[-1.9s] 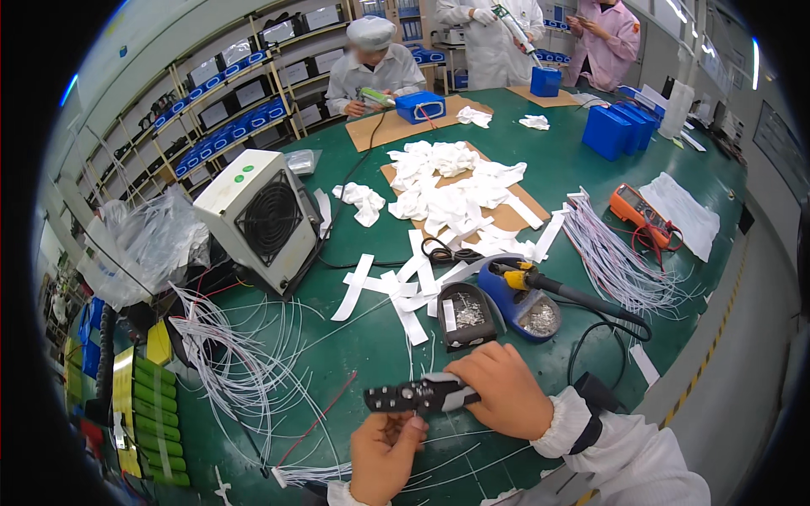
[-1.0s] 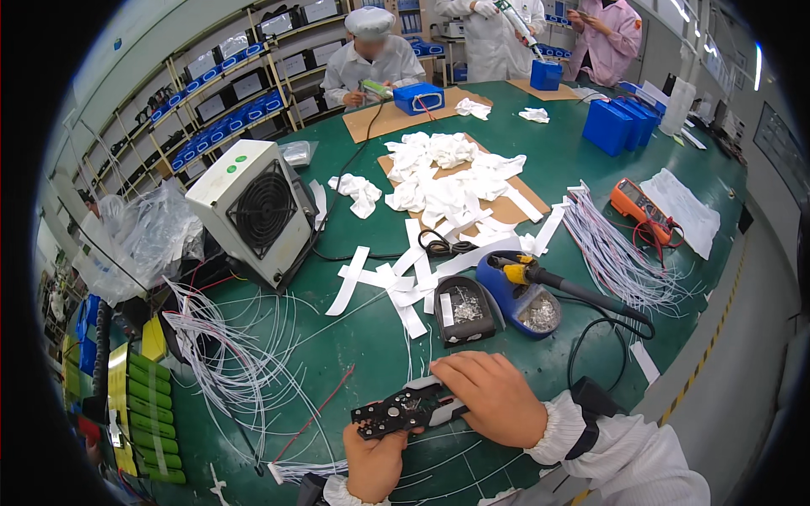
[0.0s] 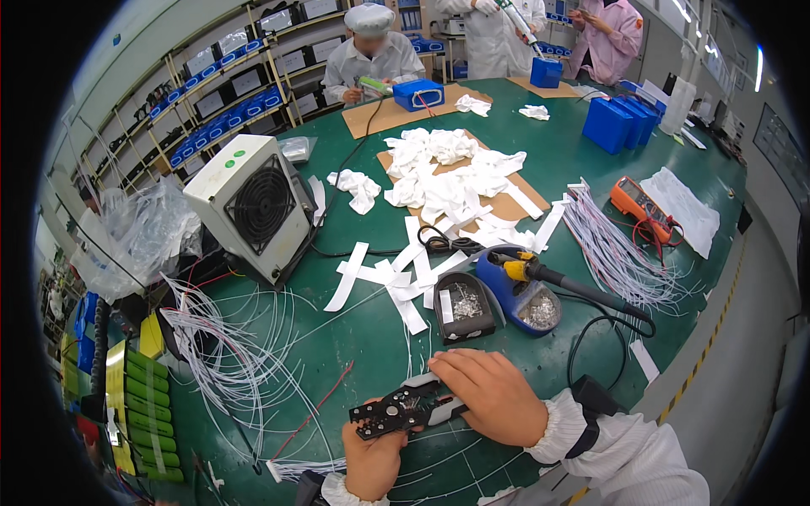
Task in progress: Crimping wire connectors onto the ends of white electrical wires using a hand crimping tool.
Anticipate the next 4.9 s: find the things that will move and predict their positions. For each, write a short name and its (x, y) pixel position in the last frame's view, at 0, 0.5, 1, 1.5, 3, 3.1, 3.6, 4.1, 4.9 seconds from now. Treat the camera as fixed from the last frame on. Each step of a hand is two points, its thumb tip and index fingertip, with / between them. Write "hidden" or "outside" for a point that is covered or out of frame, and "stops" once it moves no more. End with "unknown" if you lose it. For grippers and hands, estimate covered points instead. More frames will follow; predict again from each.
black and grey hand crimping tool: (411, 406) (413, 407) (405, 422) (451, 340) (411, 408) stops
left hand: (407, 418)/(401, 409) (406, 418)/(404, 407) (415, 425)/(414, 428) (398, 399)/(385, 400) (405, 425)/(407, 415) stops
right hand: (466, 406)/(437, 364) (467, 403)/(440, 367) (455, 426)/(438, 396) (459, 375)/(473, 351) (472, 399)/(439, 364) (473, 400)/(436, 364) (474, 401)/(437, 363) (472, 400)/(437, 363) (461, 412)/(445, 382)

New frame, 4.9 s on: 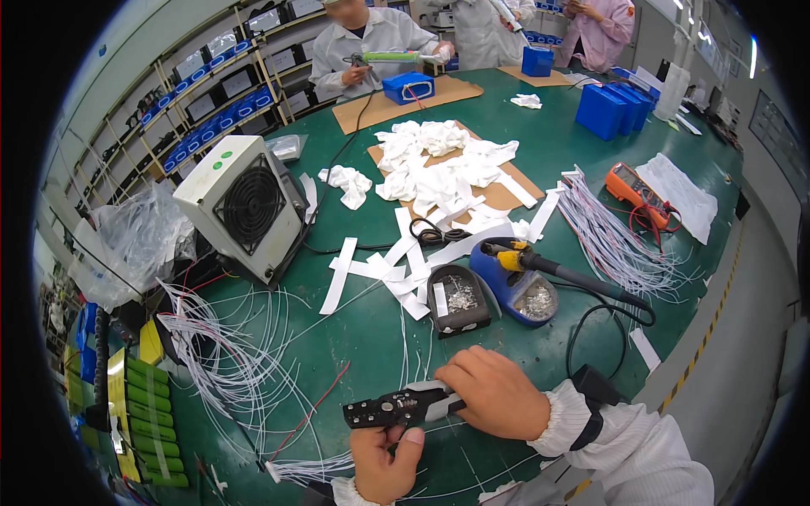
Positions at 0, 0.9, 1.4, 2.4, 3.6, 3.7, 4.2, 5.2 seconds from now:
black and grey hand crimping tool: (408, 406) (427, 358) (483, 274) (540, 249) (431, 391) stops
white wire harness with connector and one red wire: (343, 464) (340, 461) (360, 460) stops
left hand: (405, 423)/(404, 415) (385, 399)/(378, 421) (450, 431)/(444, 424) (504, 426)/(507, 411) (432, 408)/(427, 400) (432, 408)/(427, 400) stops
right hand: (459, 406)/(441, 376) (451, 383)/(460, 360) (482, 311)/(492, 304) (538, 282)/(530, 303) (490, 379)/(464, 340) stops

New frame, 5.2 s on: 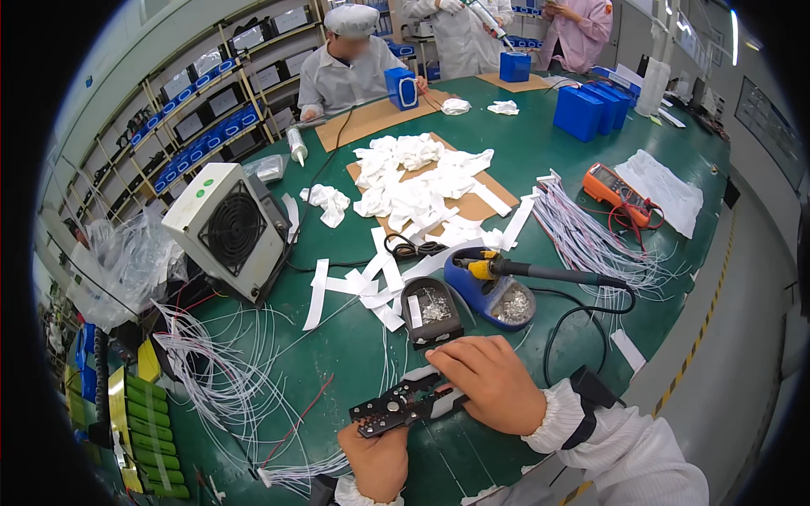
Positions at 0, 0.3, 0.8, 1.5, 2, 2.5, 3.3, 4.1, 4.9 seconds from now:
black and grey hand crimping tool: (409, 401) (409, 402) (408, 401) (408, 402) (411, 405) (411, 400) (461, 322) (444, 339) (370, 443)
white wire harness with connector and one red wire: (339, 464) (340, 465) (339, 464) (339, 463) (347, 458) (348, 457) (373, 432) (352, 450) (302, 474)
left hand: (406, 412)/(404, 412) (407, 410)/(404, 410) (404, 411)/(402, 411) (407, 415)/(406, 406) (425, 422)/(420, 419) (418, 412)/(406, 444) (367, 426)/(344, 402) (403, 481)/(396, 473) (365, 457)/(355, 438)
right hand: (465, 388)/(436, 355) (466, 388)/(433, 358) (467, 391)/(431, 356) (466, 391)/(430, 358) (458, 407)/(442, 377) (454, 407)/(442, 378) (459, 344)/(447, 364) (449, 378)/(432, 375) (419, 418)/(377, 391)

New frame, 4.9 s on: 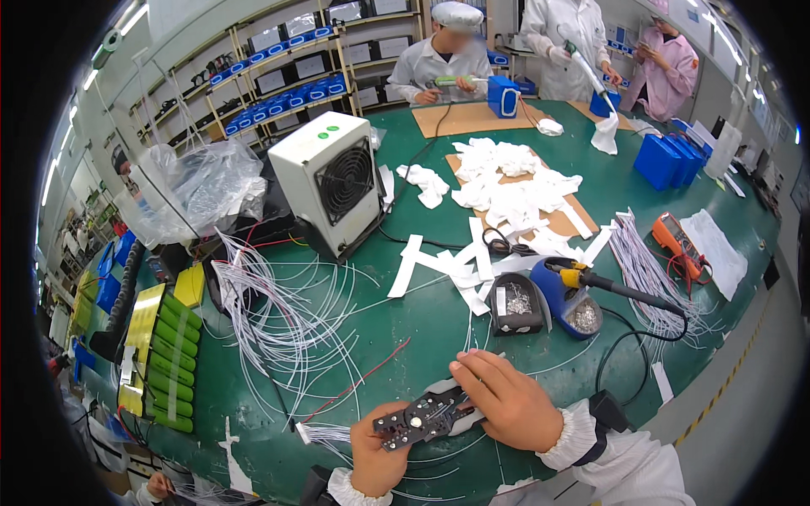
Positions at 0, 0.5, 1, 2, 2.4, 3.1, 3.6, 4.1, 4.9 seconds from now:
black and grey hand crimping tool: (433, 415) (430, 419) (425, 418) (427, 420) (427, 420) (428, 421) (418, 430) (481, 339) (572, 284)
white wire harness with connector and one red wire: (347, 435) (348, 439) (346, 438) (347, 439) (348, 439) (359, 437) (350, 435) (418, 422) (417, 423)
left hand: (419, 429)/(416, 409) (418, 440)/(412, 417) (416, 435)/(408, 415) (413, 445)/(408, 417) (413, 449)/(407, 416) (436, 438)/(432, 422) (432, 438)/(425, 432) (429, 418)/(408, 410) (451, 460)/(447, 456)
right hand: (484, 399)/(460, 364) (478, 405)/(458, 370) (477, 405)/(456, 370) (476, 406)/(456, 371) (480, 409)/(457, 373) (479, 420)/(463, 390) (472, 433)/(455, 403) (488, 368)/(499, 350) (549, 313)/(533, 318)

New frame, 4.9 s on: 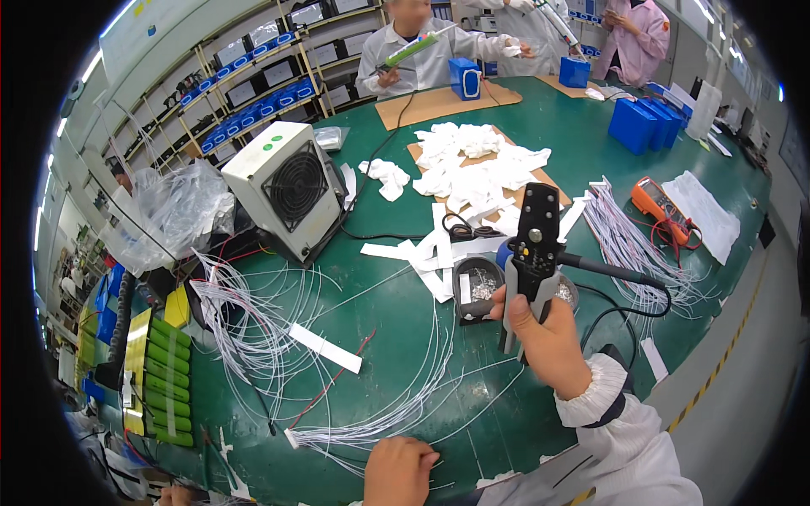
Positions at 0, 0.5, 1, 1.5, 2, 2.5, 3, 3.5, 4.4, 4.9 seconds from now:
black and grey hand crimping tool: (533, 263) (409, 407) (399, 430) (400, 430) (398, 430) (397, 432) (396, 432) (404, 426) (410, 399) (460, 327)
white wire harness with connector and one red wire: (391, 419) (345, 435) (341, 436) (338, 437) (337, 436) (337, 436) (335, 436) (333, 438) (349, 438) (392, 417)
left hand: (429, 454)/(424, 451) (396, 436)/(398, 431) (393, 446)/(388, 430) (391, 446)/(386, 428) (390, 443)/(387, 432) (390, 441)/(390, 435) (388, 438)/(391, 437) (395, 438)/(395, 427) (403, 433)/(402, 434) (438, 471)/(432, 468)
right hand: (507, 298)/(496, 303) (458, 403)/(434, 369) (451, 413)/(420, 378) (453, 413)/(420, 378) (454, 414)/(419, 379) (449, 413)/(419, 379) (449, 413)/(420, 380) (450, 419)/(429, 395) (443, 406)/(434, 379) (462, 352)/(472, 342)

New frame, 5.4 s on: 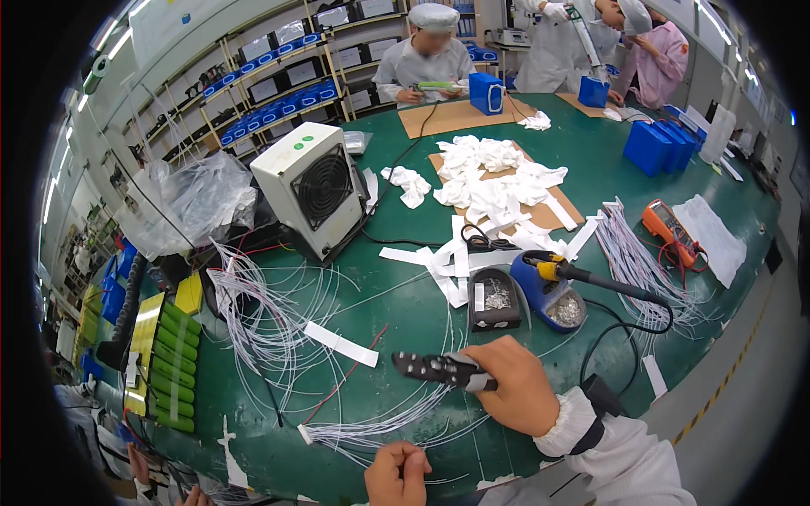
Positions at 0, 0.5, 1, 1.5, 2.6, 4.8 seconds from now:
black and grey hand crimping tool: (449, 371) (415, 434) (412, 438) (412, 439) (410, 441) (458, 359)
white wire harness with connector and one red wire: (395, 421) (365, 432) (371, 432) (371, 432) (367, 434) (403, 423)
left hand: (425, 454)/(424, 452) (409, 448)/(410, 440) (405, 452)/(401, 438) (401, 452)/(398, 437) (396, 451)/(398, 439) (466, 485)/(463, 478)
right hand: (475, 382)/(467, 353) (461, 416)/(435, 385) (449, 418)/(433, 389) (448, 417)/(434, 389) (456, 422)/(433, 394) (457, 383)/(467, 374)

